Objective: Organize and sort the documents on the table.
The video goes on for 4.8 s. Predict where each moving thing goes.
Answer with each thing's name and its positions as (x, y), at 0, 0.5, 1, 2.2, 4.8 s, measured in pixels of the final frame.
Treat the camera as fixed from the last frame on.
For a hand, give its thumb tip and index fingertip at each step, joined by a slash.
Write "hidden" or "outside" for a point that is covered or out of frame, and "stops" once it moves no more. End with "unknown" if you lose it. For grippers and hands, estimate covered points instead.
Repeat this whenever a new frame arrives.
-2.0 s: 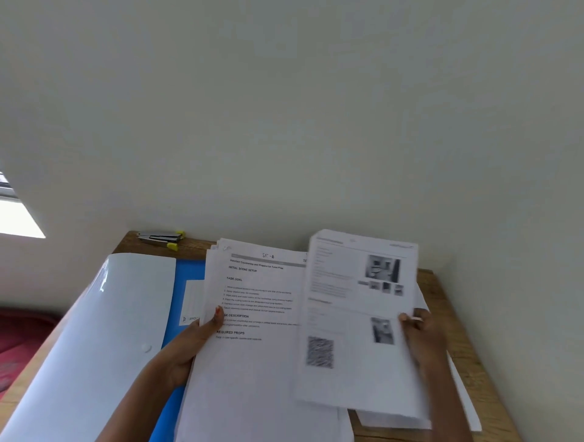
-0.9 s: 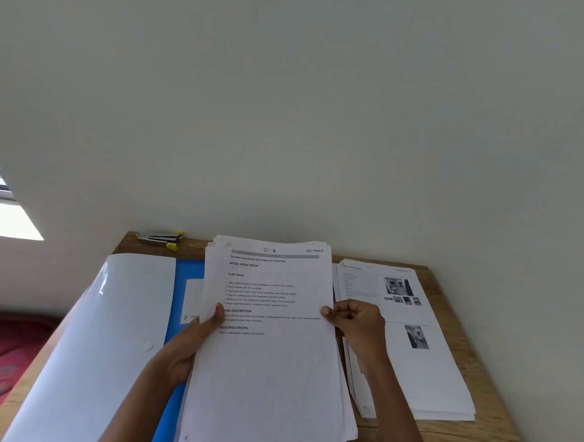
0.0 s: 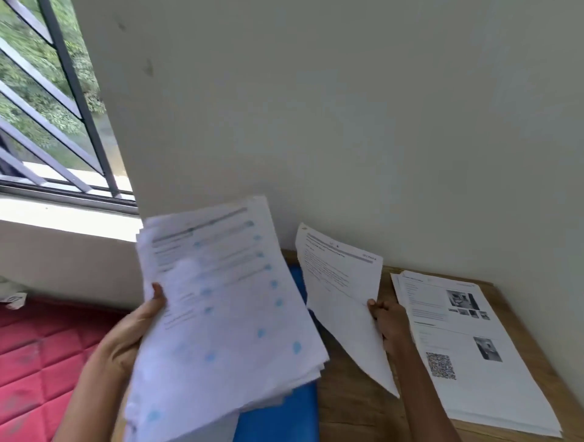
stack of printed papers: hidden hidden (277, 326) (316, 302) (260, 295)
printed text sheet: (345, 301) (253, 327) hidden (295, 367) (295, 367)
sheet with blue spots: hidden hidden (274, 324) (448, 316) (479, 342)
printed text sheet: hidden hidden hidden (317, 300) (370, 330)
right hand: (367, 300)/(371, 313) (310, 294)/(309, 301) (351, 280)/(316, 299) (480, 322)/(482, 325) (400, 312)/(410, 304)

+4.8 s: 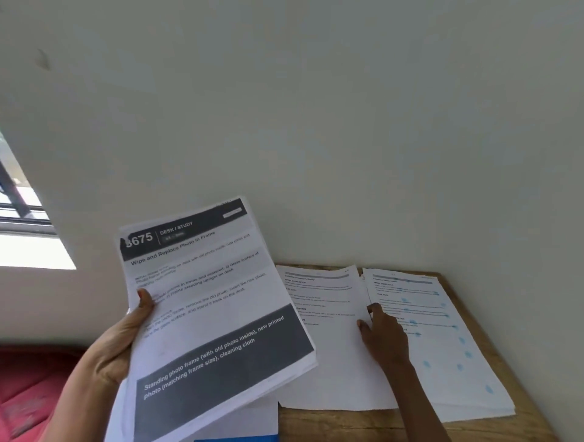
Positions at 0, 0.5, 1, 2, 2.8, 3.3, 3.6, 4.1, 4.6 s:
stack of printed papers: (212, 319) (209, 323) (211, 321) (258, 307) (232, 340) (227, 328) (194, 341) (224, 340) (223, 341)
sheet with blue spots: (433, 337) (441, 337) (454, 340) (437, 321) stops
printed text sheet: (333, 337) (360, 328) (360, 328) (360, 328) (360, 328) (360, 328) (360, 328) hidden hidden
sheet with dark bands numbered 3675: (212, 319) (210, 323) (211, 321) (257, 307) (235, 342) (235, 331) (283, 317) (351, 338) (362, 396)
printed text sheet: hidden hidden hidden hidden hidden hidden (187, 321) (214, 327) (210, 330)
left hand: (154, 288)/(185, 289) (156, 298)/(187, 298) (152, 304)/(183, 299) (212, 285)/(234, 282) (188, 313)/(199, 321) (183, 312)/(201, 321) (182, 310)/(200, 319) (179, 317)/(202, 319) (182, 308)/(201, 317)
right hand: (361, 316)/(370, 305) (379, 338)/(381, 324) (398, 329)/(397, 326) (343, 293)/(311, 307) (273, 322)/(284, 322) (276, 321)/(287, 320) (316, 303)/(318, 303) (380, 321)/(386, 321) (266, 314)/(278, 306)

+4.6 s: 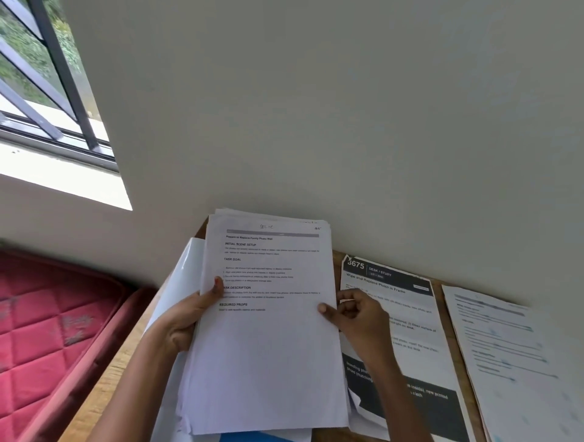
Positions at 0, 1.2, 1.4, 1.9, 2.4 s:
stack of printed papers: (266, 324) (262, 321) (264, 319) (265, 319) (209, 330)
printed text sheet: (268, 324) (393, 316) (405, 334) (412, 338) (412, 338)
printed text sheet: hidden (265, 321) (265, 319) (267, 319) (304, 322)
left hand: (232, 281)/(246, 291) (220, 292)/(244, 290) (227, 282)/(244, 290) (231, 284)/(245, 290) (226, 291)/(246, 290)
right hand: (317, 307)/(331, 301) (435, 317)/(435, 323) (452, 333)/(453, 336) (324, 299)/(339, 303) (352, 297)/(357, 302)

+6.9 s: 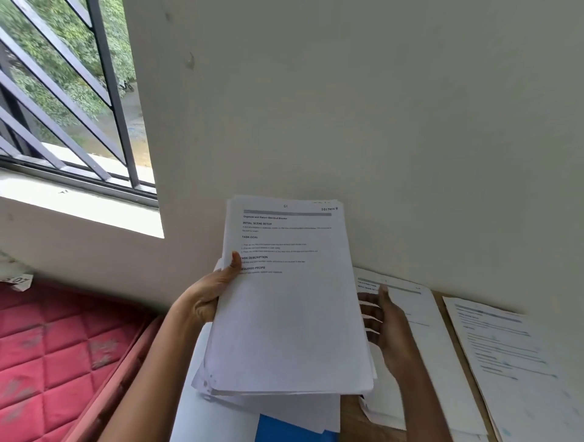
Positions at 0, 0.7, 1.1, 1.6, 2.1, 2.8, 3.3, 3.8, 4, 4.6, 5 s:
stack of printed papers: (287, 292) (302, 305) (321, 304) (364, 316) (398, 334) (343, 331) (342, 306) (351, 372) (368, 400) (442, 433) (334, 393)
printed text sheet: (287, 292) (311, 300) (334, 299) (378, 313) (417, 338) (449, 404) outside outside outside outside outside
sheet with photos and QR code: hidden hidden hidden hidden (388, 324) (380, 343) (391, 338) (413, 421) outside outside outside
left hand: (246, 258)/(260, 263) (261, 268)/(279, 273) (279, 263)/(293, 269) (318, 265)/(334, 276) (360, 276)/(371, 290) (320, 285)/(334, 296) (299, 272)/(329, 288) (306, 333)/(323, 341) (334, 392)/(321, 350) (397, 378)/(394, 379) (285, 334)/(294, 342)
right hand: (370, 284)/(349, 301) (364, 286)/(364, 298) (386, 290)/(382, 302) (431, 305)/(427, 312) (476, 334)/(467, 341) (504, 407)/(493, 426) outside outside outside (560, 416)/(486, 406) (387, 388)/(390, 365)

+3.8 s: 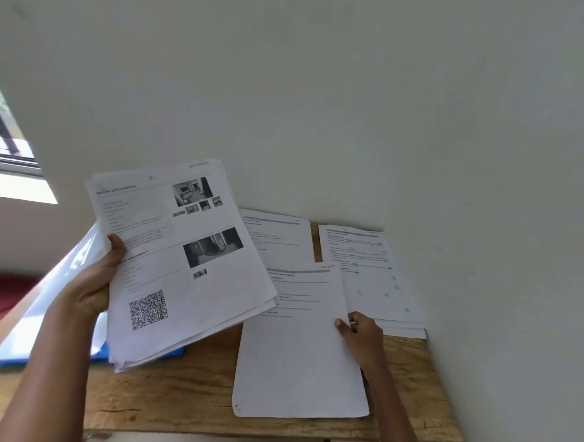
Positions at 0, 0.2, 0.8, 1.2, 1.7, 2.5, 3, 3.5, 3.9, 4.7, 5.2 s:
stack of printed papers: (181, 260) (193, 277) (241, 286) (169, 278) (144, 270) (94, 257) (151, 237) (171, 249) (154, 253) (143, 256) (162, 222)
printed text sheet: (299, 339) (300, 343) (292, 312) (292, 312) (292, 312) (292, 312) hidden hidden hidden hidden hidden
sheet with photos and QR code: (181, 260) (195, 280) (228, 293) (109, 267) (79, 238) (126, 226) (275, 307) (135, 240) (135, 240) (135, 240) hidden
printed text sheet: hidden hidden hidden hidden hidden (145, 275) (198, 255) (214, 266) (206, 271) (298, 293) (321, 327)
Clean Glasses instruction sheet: hidden hidden hidden hidden hidden hidden hidden hidden hidden (148, 252) (162, 222)
left hand: (128, 228)/(153, 238) (128, 253)/(164, 252) (197, 247)/(212, 258) (120, 236)/(148, 253) (93, 233)/(134, 251) (73, 220)/(131, 237) (85, 206)/(146, 218) (114, 215)/(160, 224) (105, 218)/(143, 229) (103, 217)/(147, 232) (98, 189)/(154, 204)
right hand: (337, 319)/(346, 331) (329, 319)/(342, 323) (311, 256)/(275, 264) (202, 263)/(219, 255) (199, 259)/(209, 251) (228, 253)/(236, 258) (340, 324)/(342, 334) (233, 233)/(246, 255) (206, 249)/(215, 256) (302, 267)/(300, 270) (339, 318)/(338, 321)

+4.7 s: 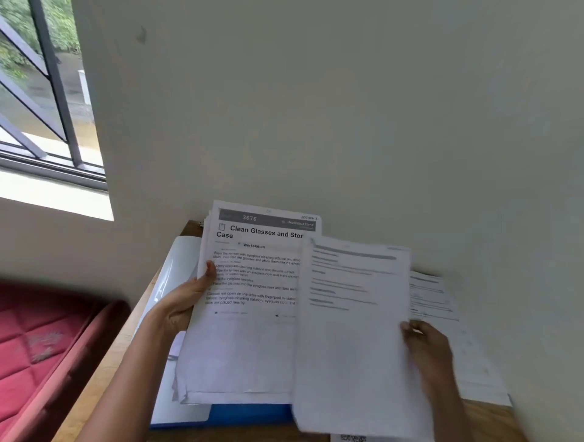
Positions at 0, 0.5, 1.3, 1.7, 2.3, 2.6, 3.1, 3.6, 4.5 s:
stack of printed papers: (246, 305) (287, 278) (231, 300) (234, 296) (237, 291) (253, 288) (246, 284) (256, 245) (225, 305)
printed text sheet: (358, 335) (378, 374) (381, 359) stops
Clean Glasses instruction sheet: (251, 301) (286, 278) (236, 297) (250, 279) (250, 282) (262, 279) (335, 288) (345, 291) (353, 294)
left hand: (224, 267)/(237, 273) (247, 247)/(263, 250) (197, 259)/(219, 276) unknown
right hand: (399, 325)/(399, 328) (427, 378)/(427, 382) (281, 287)/(293, 292) (299, 279)/(309, 294) (307, 275)/(306, 281) (304, 273)/(306, 279) (365, 279)/(368, 288) (369, 282)/(382, 285) (281, 272)/(286, 285)

